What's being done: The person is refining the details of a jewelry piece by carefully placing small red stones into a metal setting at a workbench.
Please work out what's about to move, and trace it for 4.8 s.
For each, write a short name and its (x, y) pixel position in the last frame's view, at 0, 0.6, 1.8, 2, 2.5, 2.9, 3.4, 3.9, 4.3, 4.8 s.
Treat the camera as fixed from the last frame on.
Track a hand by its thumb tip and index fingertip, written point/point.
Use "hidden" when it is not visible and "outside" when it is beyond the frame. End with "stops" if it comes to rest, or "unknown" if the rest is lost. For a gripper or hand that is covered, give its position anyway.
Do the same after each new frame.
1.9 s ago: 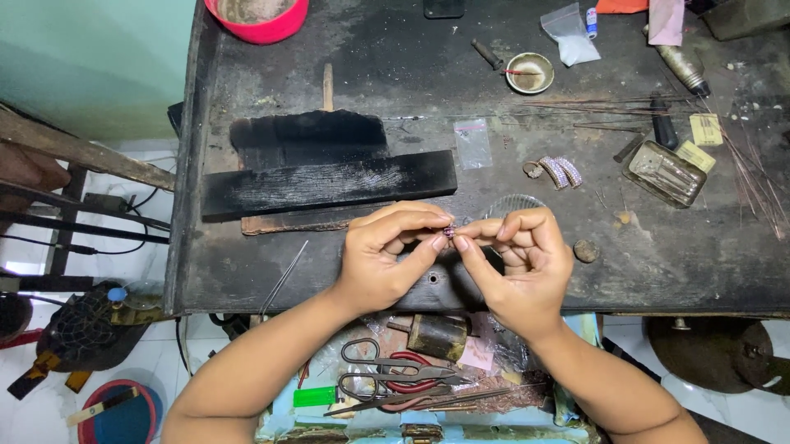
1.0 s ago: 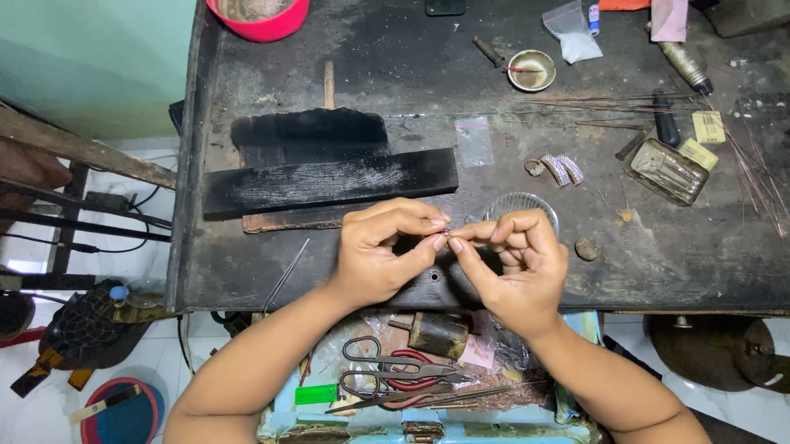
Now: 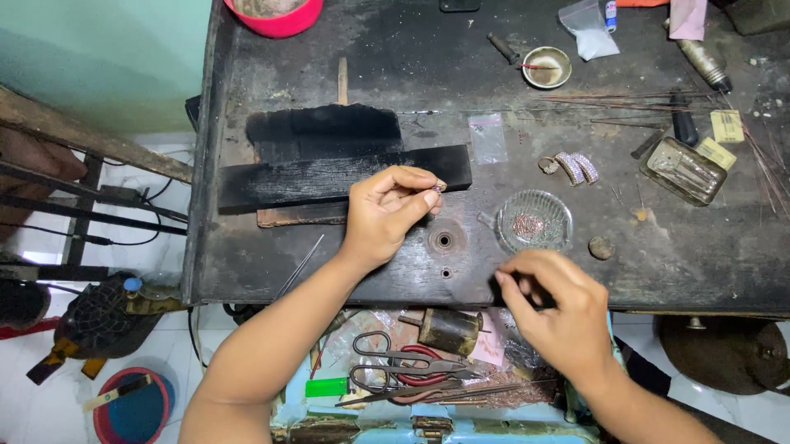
small copper jewelry setting with red stones: (439, 186) (445, 193) (460, 249) (463, 256) (467, 256) (466, 256) (468, 254) (466, 260) stops
left hand: (435, 197)/(433, 190) (439, 199)/(437, 193) (456, 255)/(452, 247) (458, 260)/(455, 250) (461, 262)/(459, 252) (461, 261)/(458, 252) (465, 261)/(462, 254) (464, 265)/(461, 260) stops
right hand: (502, 276)/(504, 272) (486, 311)/(489, 295) (479, 259)/(486, 263) (477, 266)/(493, 269) (477, 270)/(500, 271) (478, 269)/(504, 272) (478, 264)/(504, 265) (475, 265)/(499, 254) (478, 266)/(495, 251) (481, 267)/(493, 258)

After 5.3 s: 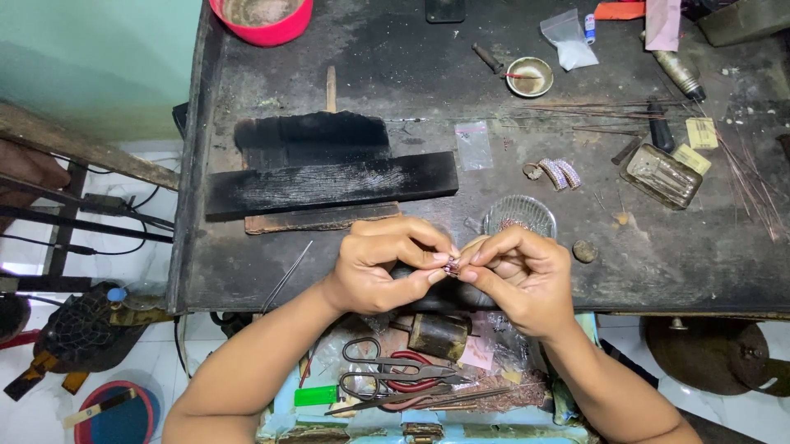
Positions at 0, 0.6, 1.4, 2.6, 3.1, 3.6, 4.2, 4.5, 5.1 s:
small copper jewelry setting with red stones: (451, 268) (450, 267) (449, 263) (428, 212) (434, 221) (451, 234) stops
left hand: (446, 270)/(443, 270) (443, 270)/(441, 270) (444, 266)/(440, 269) (421, 218)/(421, 212) (423, 225)/(424, 222) (439, 241)/(440, 236) (445, 246)/(444, 242) stops
right hand: (465, 271)/(479, 266) (463, 273)/(477, 268) (460, 268)/(473, 265) (473, 317)/(470, 306) (454, 241)/(455, 239) (467, 241)/(474, 240) (468, 249)/(490, 249) (468, 247)/(491, 253) (465, 242)/(485, 244)

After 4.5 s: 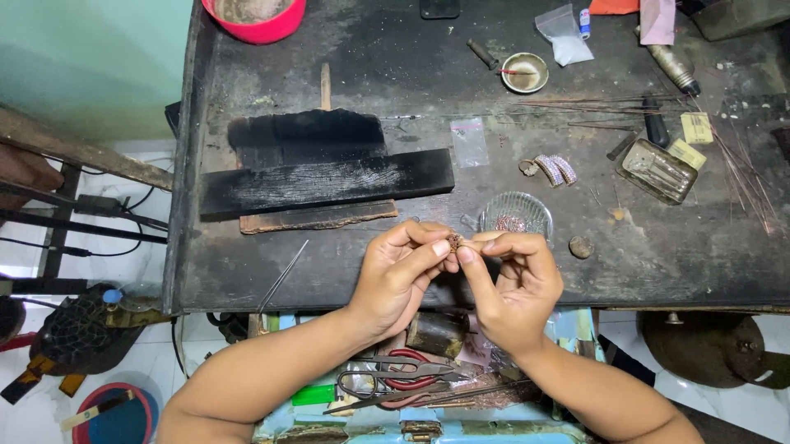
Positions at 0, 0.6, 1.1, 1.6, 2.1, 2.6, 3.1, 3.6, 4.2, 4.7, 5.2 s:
small copper jewelry setting with red stones: (454, 242) (452, 237) (450, 232) (450, 231) (450, 232) (451, 231) (451, 230) (450, 230) (455, 233) (473, 226) (470, 268)
left hand: (444, 248)/(443, 243) (445, 242)/(444, 238) (439, 239)/(437, 235) (438, 238)/(437, 233) (439, 238)/(435, 237) (438, 239)/(434, 237) (438, 238)/(434, 236) (440, 237)/(436, 236) (442, 237)/(439, 230) (457, 217)/(468, 207) (452, 271)/(456, 263)
right hand: (465, 248)/(488, 254) (461, 243)/(482, 244) (451, 243)/(458, 243) (451, 241)/(461, 242) (450, 239)/(458, 244) (450, 240)/(460, 245) (452, 237)/(460, 244) (451, 238)/(458, 243) (456, 243)/(464, 244) (464, 218)/(486, 214) (469, 274)/(483, 265)

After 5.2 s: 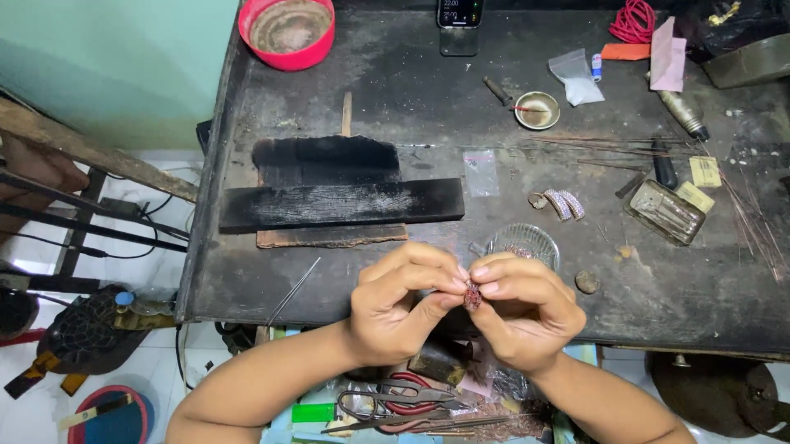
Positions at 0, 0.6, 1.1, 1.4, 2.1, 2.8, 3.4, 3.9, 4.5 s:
left hand: (456, 295)/(460, 288) (451, 304)/(453, 290) (453, 293)/(455, 293) (453, 288)/(456, 288) (452, 300)/(456, 301) (443, 309)/(457, 299) (438, 317)/(452, 303) stops
right hand: (472, 299)/(486, 291) (473, 295)/(488, 290) (465, 296)/(487, 289) (466, 291)/(489, 285) (464, 304)/(481, 295) (464, 298)/(478, 296) (462, 298)/(474, 300) stops

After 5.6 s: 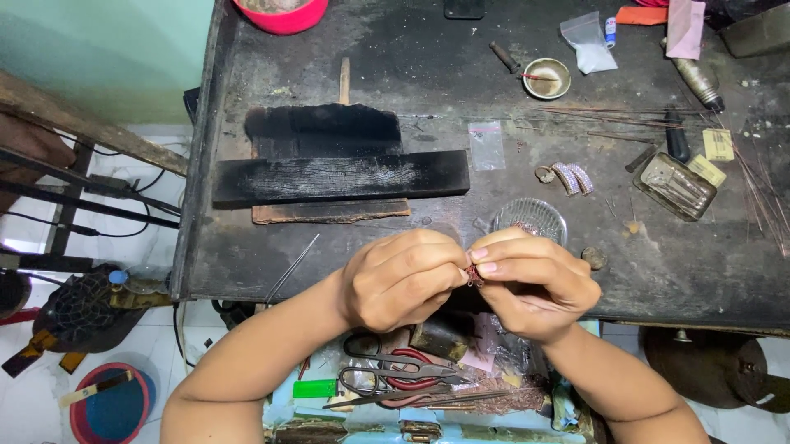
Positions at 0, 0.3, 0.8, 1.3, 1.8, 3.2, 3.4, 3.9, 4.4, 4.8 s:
small copper jewelry setting with red stones: (473, 274) (480, 277) (483, 272) (482, 266) (483, 260) (481, 260) (482, 261) (483, 257) (483, 263) (484, 264)
left hand: (453, 290)/(461, 276) (460, 295)/(467, 280) (463, 287)/(467, 278) (465, 276)/(466, 271) (465, 270)/(466, 259) (469, 274)/(468, 263) (469, 269)/(467, 261) (474, 248)/(477, 245) (468, 260)/(472, 260) (466, 260)/(470, 260)
right hand: (469, 274)/(483, 273) (479, 286)/(490, 272) (475, 278)/(502, 270) (474, 271)/(498, 264) (474, 264)/(498, 250) (478, 293)/(490, 253) (477, 288)/(488, 250) (480, 259)/(503, 252) (478, 264)/(502, 259) (476, 265)/(500, 261)

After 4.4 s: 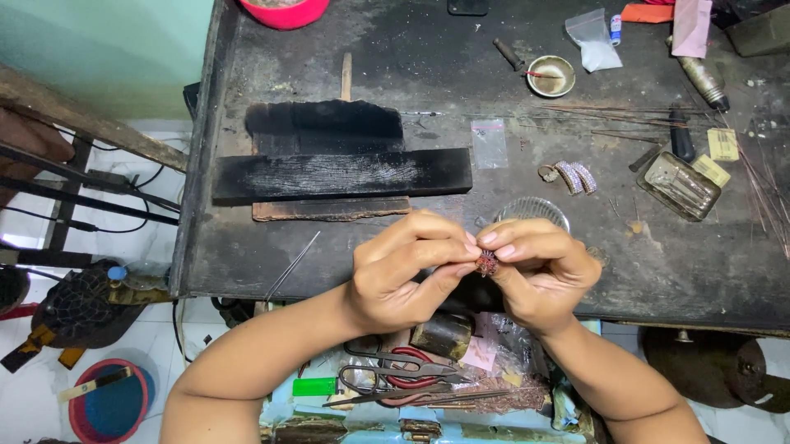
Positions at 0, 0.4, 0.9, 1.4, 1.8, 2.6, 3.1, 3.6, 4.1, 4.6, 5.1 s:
small copper jewelry setting with red stones: (486, 261) (487, 262) (486, 258) (484, 255) (491, 235) (479, 248) (482, 274) stops
left hand: (472, 258)/(475, 258) (470, 258)/(474, 258) (470, 252)/(476, 249) (470, 244)/(476, 244) (464, 230)/(464, 225) (461, 255)/(459, 248) (464, 288)/(470, 282) (460, 296)/(470, 281) (460, 296)/(469, 278) stops
right hand: (480, 262)/(505, 258) (478, 263)/(503, 259) (479, 263)/(504, 258) (475, 261)/(500, 257) (486, 236)/(513, 235) (476, 251)/(501, 243) (476, 279)/(493, 270) (473, 274)/(488, 269) stops

